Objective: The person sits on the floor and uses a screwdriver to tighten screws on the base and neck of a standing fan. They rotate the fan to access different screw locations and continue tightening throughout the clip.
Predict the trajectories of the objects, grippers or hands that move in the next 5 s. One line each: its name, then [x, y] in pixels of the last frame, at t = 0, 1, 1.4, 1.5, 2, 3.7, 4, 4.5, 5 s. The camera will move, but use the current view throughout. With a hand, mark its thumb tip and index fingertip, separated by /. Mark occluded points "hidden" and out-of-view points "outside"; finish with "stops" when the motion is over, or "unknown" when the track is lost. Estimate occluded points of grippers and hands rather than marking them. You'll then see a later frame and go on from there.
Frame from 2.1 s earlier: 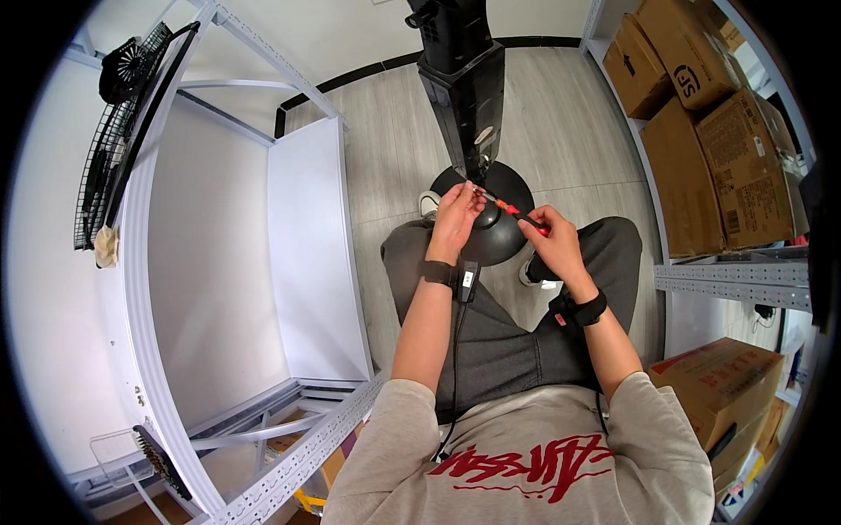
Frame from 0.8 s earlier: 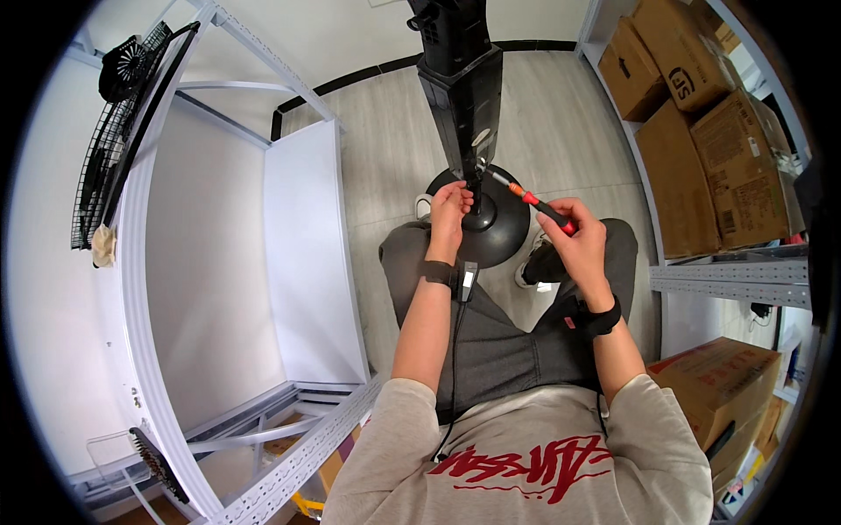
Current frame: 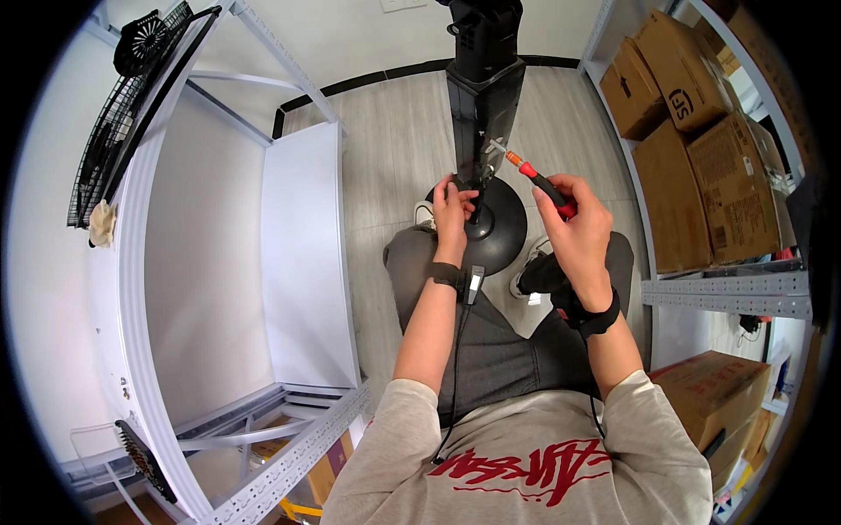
red and black screwdriver: [531, 173] [517, 168] [517, 168] [517, 166] [520, 163] [520, 161] [521, 161] [525, 165] [523, 220]
left hand: [454, 184]/[455, 175] [464, 182]/[458, 163] [464, 183]/[457, 163] [464, 183]/[457, 163] [464, 183]/[458, 163] [465, 184]/[458, 163] [465, 185]/[457, 163] [459, 190]/[450, 176] [466, 195]/[472, 192]
right hand: [541, 191]/[554, 182] [524, 189]/[537, 178] [528, 181]/[537, 176] [529, 179]/[540, 173] [529, 182]/[544, 172] [531, 180]/[547, 174] [532, 179]/[546, 174] [535, 185]/[543, 169] [530, 233]/[535, 219]

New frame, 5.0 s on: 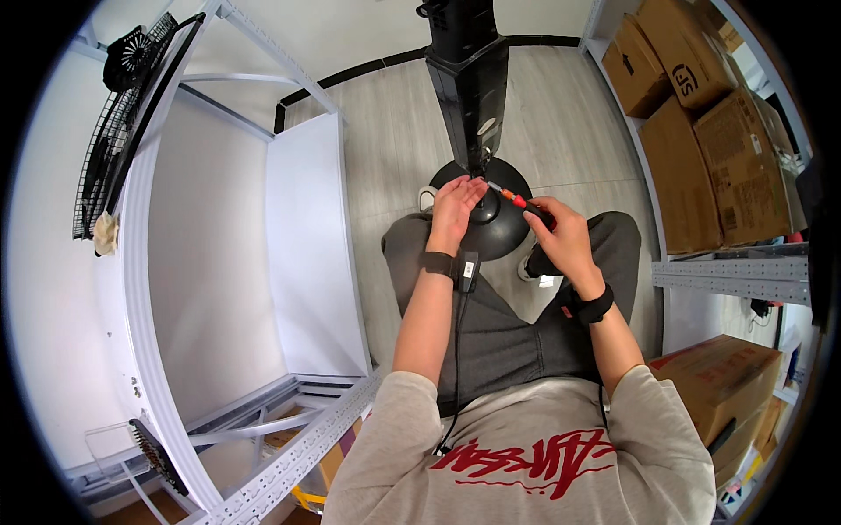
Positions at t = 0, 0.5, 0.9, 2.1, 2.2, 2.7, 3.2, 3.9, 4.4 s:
red and black screwdriver: [520, 202] [517, 206] [515, 206] [521, 206] [522, 207] [524, 208] [559, 176] [547, 119] [538, 109]
left hand: [463, 180]/[470, 176] [470, 179]/[483, 177] [478, 185]/[485, 174] [481, 184]/[488, 180] [483, 185]/[490, 183] [486, 185]/[492, 180] [472, 181]/[469, 172] [468, 174]/[449, 151] [468, 173]/[451, 151]
right hand: [529, 215]/[533, 201] [526, 219]/[531, 206] [524, 218]/[529, 205] [530, 219]/[535, 205] [532, 219]/[535, 204] [530, 217]/[535, 207] [567, 189]/[572, 177] [557, 136]/[564, 124] [547, 129]/[562, 119]

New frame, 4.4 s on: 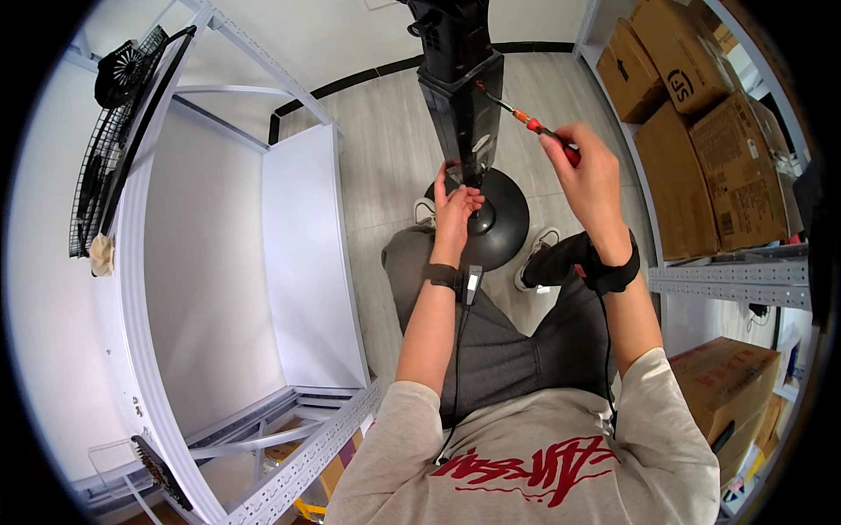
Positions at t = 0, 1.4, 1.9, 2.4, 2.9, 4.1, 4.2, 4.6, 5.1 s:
right hand: [543, 145]/[558, 134] [547, 137]/[563, 138] [548, 145]/[563, 139] [549, 146]/[564, 136] [549, 147]/[564, 136] [547, 137]/[560, 146] [548, 137]/[561, 140] [547, 143]/[562, 144] [552, 148]/[567, 150]

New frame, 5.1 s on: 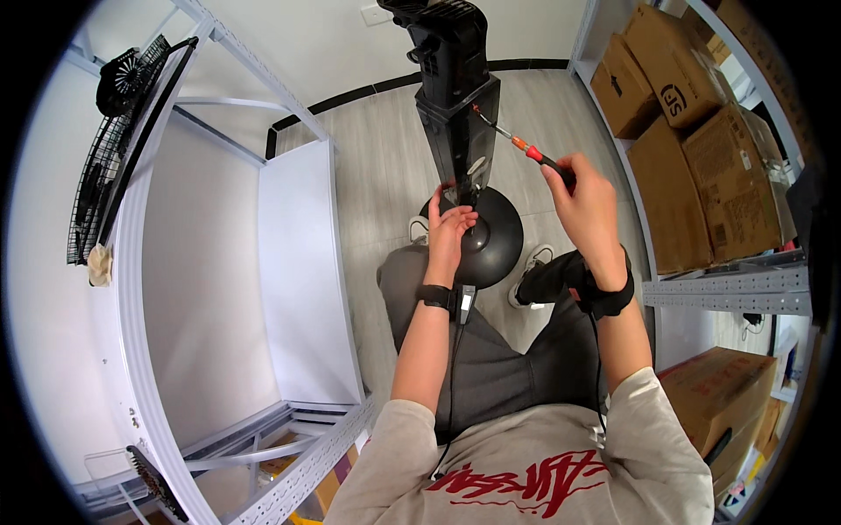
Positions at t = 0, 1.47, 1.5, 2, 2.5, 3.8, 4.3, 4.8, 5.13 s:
red and black screwdriver: [534, 154] [514, 240] [514, 240] [517, 240] [515, 238] [571, 184] [561, 122] [559, 120] [551, 111]
left hand: [458, 210]/[440, 187] [471, 214]/[475, 211] [471, 214]/[475, 212] [474, 213]/[480, 206] [473, 214]/[476, 209] [470, 212]/[466, 207] [455, 211]/[432, 193] stops
right hand: [547, 169]/[562, 171] [524, 250]/[535, 246] [524, 250]/[536, 246] [527, 251]/[538, 247] [526, 250]/[538, 245] [582, 206]/[595, 200] [577, 147]/[594, 140] [577, 147]/[593, 137] [568, 135]/[586, 126]

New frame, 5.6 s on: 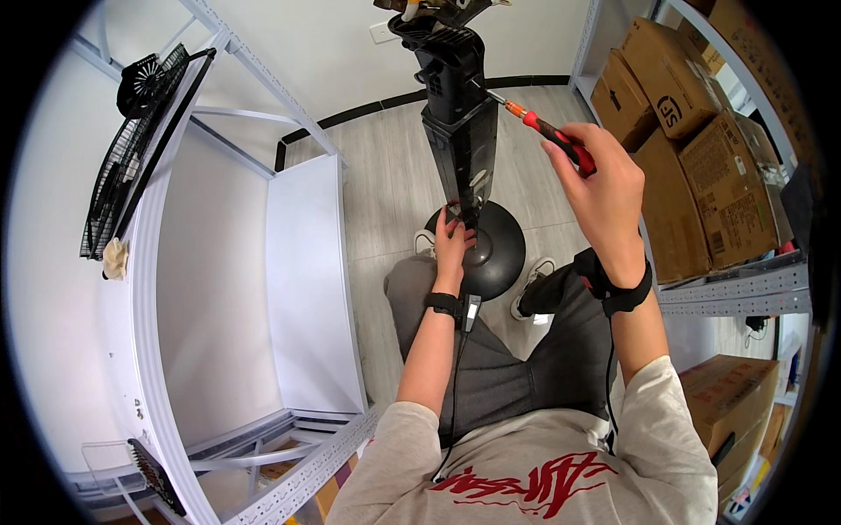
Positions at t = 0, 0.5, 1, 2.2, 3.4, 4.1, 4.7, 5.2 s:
left hand: [460, 223]/[443, 208] [461, 223]/[445, 208] [460, 224]/[444, 208] [480, 109]/[448, 85] [468, 105]/[443, 91] stops
right hand: [551, 143]/[566, 133] [545, 141]/[561, 121] [551, 135]/[569, 128] [553, 148]/[565, 129] [548, 147]/[559, 128] [542, 151]/[556, 123] [563, 156]/[577, 146] [563, 155]/[586, 162]

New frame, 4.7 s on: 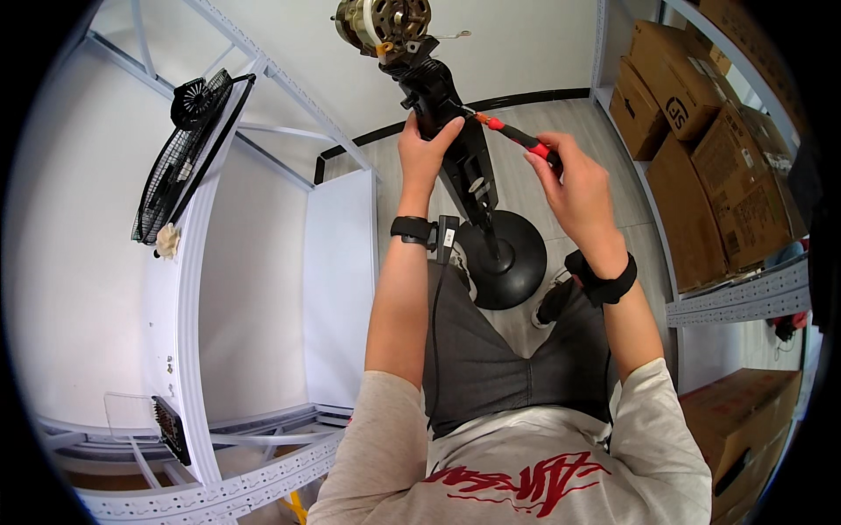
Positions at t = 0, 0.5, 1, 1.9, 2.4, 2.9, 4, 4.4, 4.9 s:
right hand: [530, 154]/[543, 145] [529, 153]/[552, 157] [532, 149]/[552, 162] [536, 148]/[556, 149] [531, 155]/[551, 163] [527, 153]/[551, 156] [534, 148]/[552, 159] [531, 148]/[553, 154] [533, 153]/[553, 149]

